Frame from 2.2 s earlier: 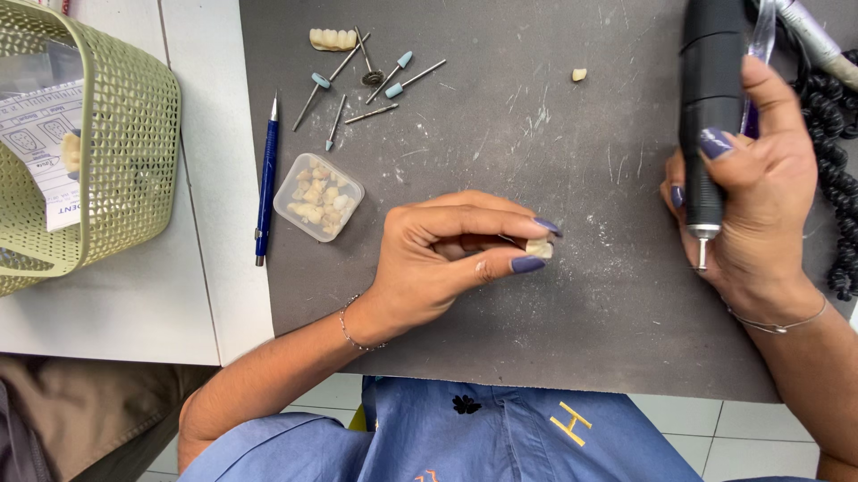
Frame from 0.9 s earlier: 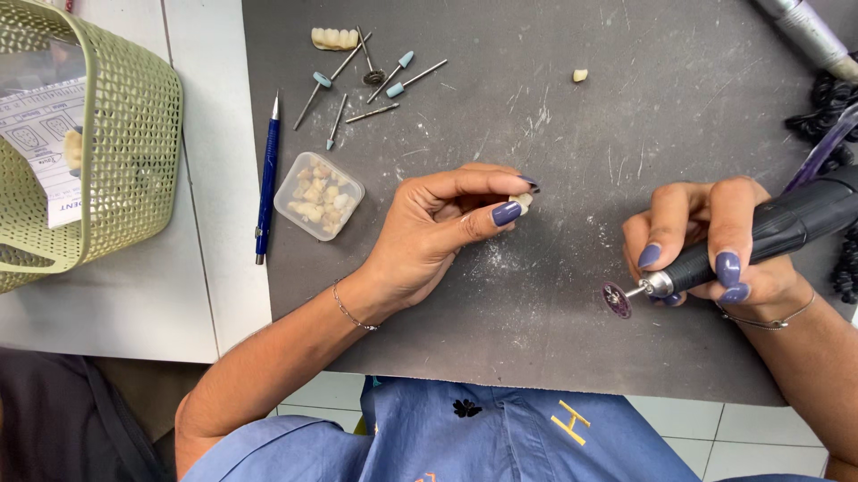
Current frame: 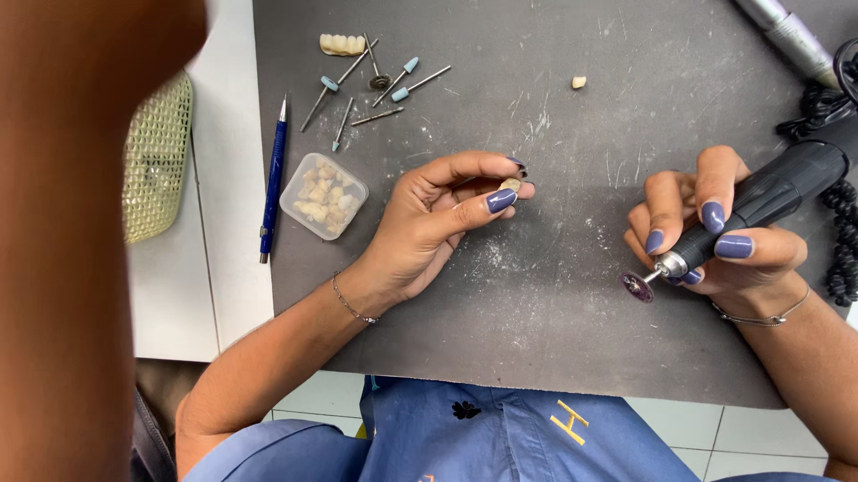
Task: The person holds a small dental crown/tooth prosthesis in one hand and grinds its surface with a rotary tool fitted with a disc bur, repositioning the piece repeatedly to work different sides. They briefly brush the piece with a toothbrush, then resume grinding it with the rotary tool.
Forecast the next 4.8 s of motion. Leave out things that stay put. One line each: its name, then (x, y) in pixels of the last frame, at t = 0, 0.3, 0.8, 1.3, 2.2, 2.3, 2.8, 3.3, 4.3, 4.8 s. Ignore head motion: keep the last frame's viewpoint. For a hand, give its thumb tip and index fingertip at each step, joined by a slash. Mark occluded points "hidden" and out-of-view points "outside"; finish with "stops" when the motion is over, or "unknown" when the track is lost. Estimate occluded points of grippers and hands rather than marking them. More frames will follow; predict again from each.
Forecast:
black rotary tool with disc bur: (753, 205) (754, 196) (763, 194) (764, 196) (758, 191) stops
left hand: (494, 201)/(509, 168) (494, 199)/(509, 167) (492, 196)/(509, 169) (490, 195)/(505, 173) (481, 187)/(496, 165) (484, 188)/(496, 167) (484, 185)/(500, 172) (480, 184)/(497, 165) (488, 184)/(505, 163) (492, 198)/(504, 176)
right hand: (723, 240)/(716, 220) (725, 238)/(717, 223) (728, 217)/(722, 208) (723, 231)/(718, 222) (713, 216)/(710, 208) (714, 217)/(711, 210) (719, 211)/(714, 203) (717, 214)/(712, 207) (717, 205)/(710, 197) (716, 214)/(705, 210)

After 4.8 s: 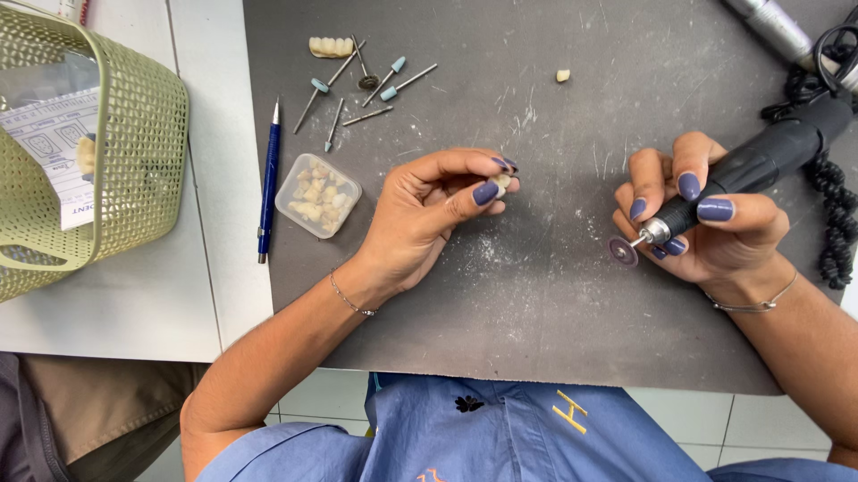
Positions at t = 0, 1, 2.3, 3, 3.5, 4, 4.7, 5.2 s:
small ivory dental crown: (501, 182) (507, 197) (505, 209) (544, 268) (553, 280) (561, 280) (562, 279) (558, 266)
black rotary tool with disc bur: (743, 171) (744, 180) (730, 220) (729, 239) (729, 235) (737, 233) (736, 234) (738, 224)
left hand: (482, 192)/(493, 170) (479, 209)/(492, 189) (484, 213)/(493, 177) (520, 271)/(535, 205) (529, 278)/(539, 214) (535, 280)/(546, 217) (537, 284)/(549, 222) (534, 271)/(537, 215)
right hand: (701, 199)/(690, 196) (699, 217)/(682, 222) (638, 271)/(661, 253) (625, 282)/(623, 265) (633, 285)/(630, 269) (647, 280)/(639, 267) (647, 279)/(643, 266) (655, 265)/(647, 253)

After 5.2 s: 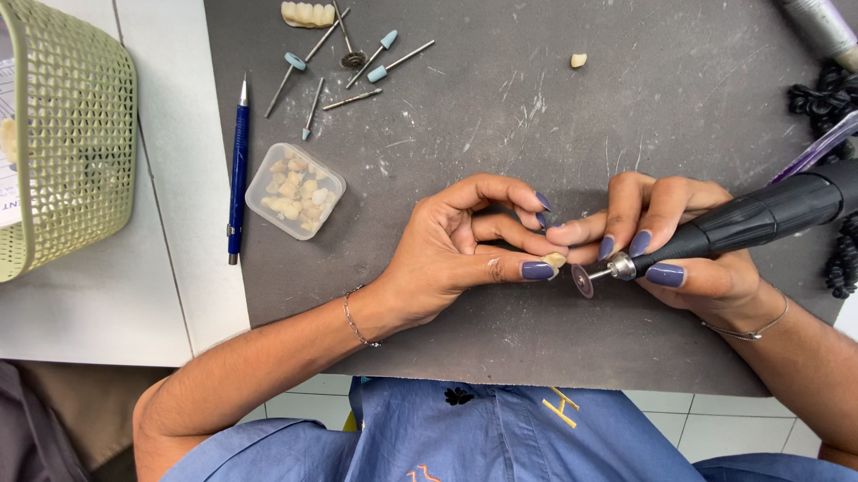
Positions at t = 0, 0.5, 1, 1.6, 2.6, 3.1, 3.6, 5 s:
left hand: (529, 265)/(534, 205) (525, 264)/(530, 206) (529, 272)/(531, 213) (535, 277)/(537, 214) (536, 272)/(540, 207) (537, 274)/(542, 206) (535, 272)/(539, 208) (531, 275)/(476, 248)
right hand: (655, 262)/(648, 249) (646, 258)/(649, 248) (644, 264)/(647, 254) (644, 263)/(646, 252) (646, 262)/(648, 249) (644, 263)/(646, 254) (651, 260)/(651, 253) (636, 268)/(637, 258)

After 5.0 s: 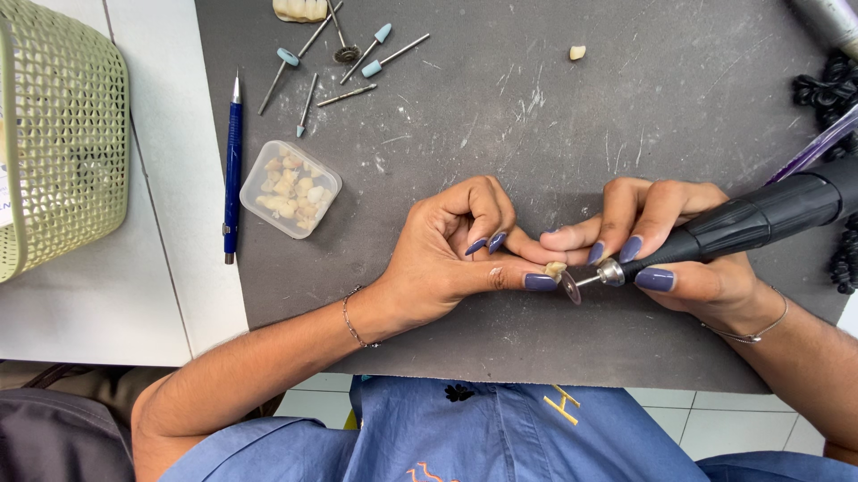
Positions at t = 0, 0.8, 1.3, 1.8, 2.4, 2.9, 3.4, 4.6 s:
small ivory dental crown: (555, 269) (557, 268) (558, 270) (558, 270) (559, 269) (558, 268) (559, 266) (550, 252)
black rotary tool with disc bur: (740, 225) (741, 223) (737, 225) (741, 223) (738, 224) (738, 222) (741, 221) (763, 238)
left hand: (529, 272)/(474, 245) (531, 271)/(477, 246) (532, 275)/(477, 248) (534, 275)/(477, 247) (530, 275)/(478, 248) (532, 274)/(477, 247) (530, 273)/(476, 247) (535, 263)/(530, 194)
right hand: (637, 265)/(637, 255) (645, 260)/(645, 250) (635, 265)/(642, 255) (648, 259)/(649, 257) (642, 262)/(646, 256) (647, 261)/(648, 255) (654, 262)/(651, 259) (733, 255)/(698, 203)

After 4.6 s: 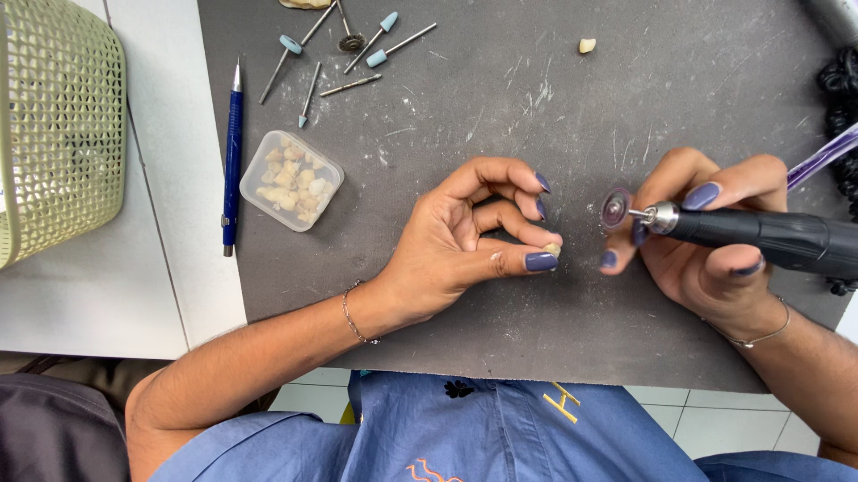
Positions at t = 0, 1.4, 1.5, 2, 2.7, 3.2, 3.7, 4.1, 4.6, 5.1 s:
small ivory dental crown: (552, 249) (547, 237) (547, 233) (542, 227) (549, 248) (557, 261) stops
black rotary tool with disc bur: (767, 238) (745, 263) (746, 260) (738, 270) (752, 235) stops
left hand: (536, 260)/(533, 190) (531, 253)/(515, 213) (529, 250)/(517, 206) (524, 241)/(515, 191) (520, 251)/(489, 222) (527, 261)/(470, 251) stops
right hand: (736, 256)/(703, 202) (645, 252)/(645, 214) (654, 256)/(651, 214) (637, 265)/(642, 223) (681, 257)/(663, 243) (669, 260)/(647, 251) (671, 258)/(651, 242) (669, 260)/(649, 245) (663, 262)/(643, 249) (668, 257)/(648, 242)

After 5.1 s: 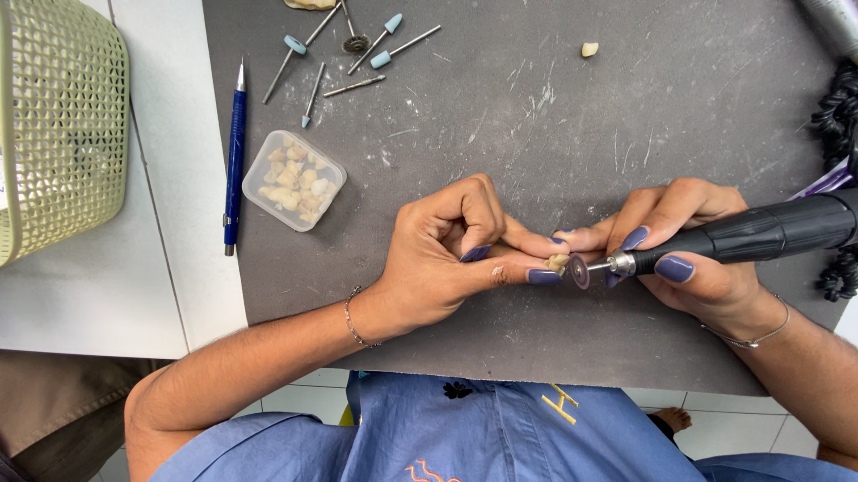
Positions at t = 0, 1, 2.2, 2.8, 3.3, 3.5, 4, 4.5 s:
right hand: (667, 261)/(647, 246) (662, 260)/(640, 250) (662, 256)/(640, 246) (658, 260)/(637, 247) (652, 266)/(632, 257) (661, 264)/(641, 259) (665, 263)/(643, 260) (679, 255)/(644, 247)

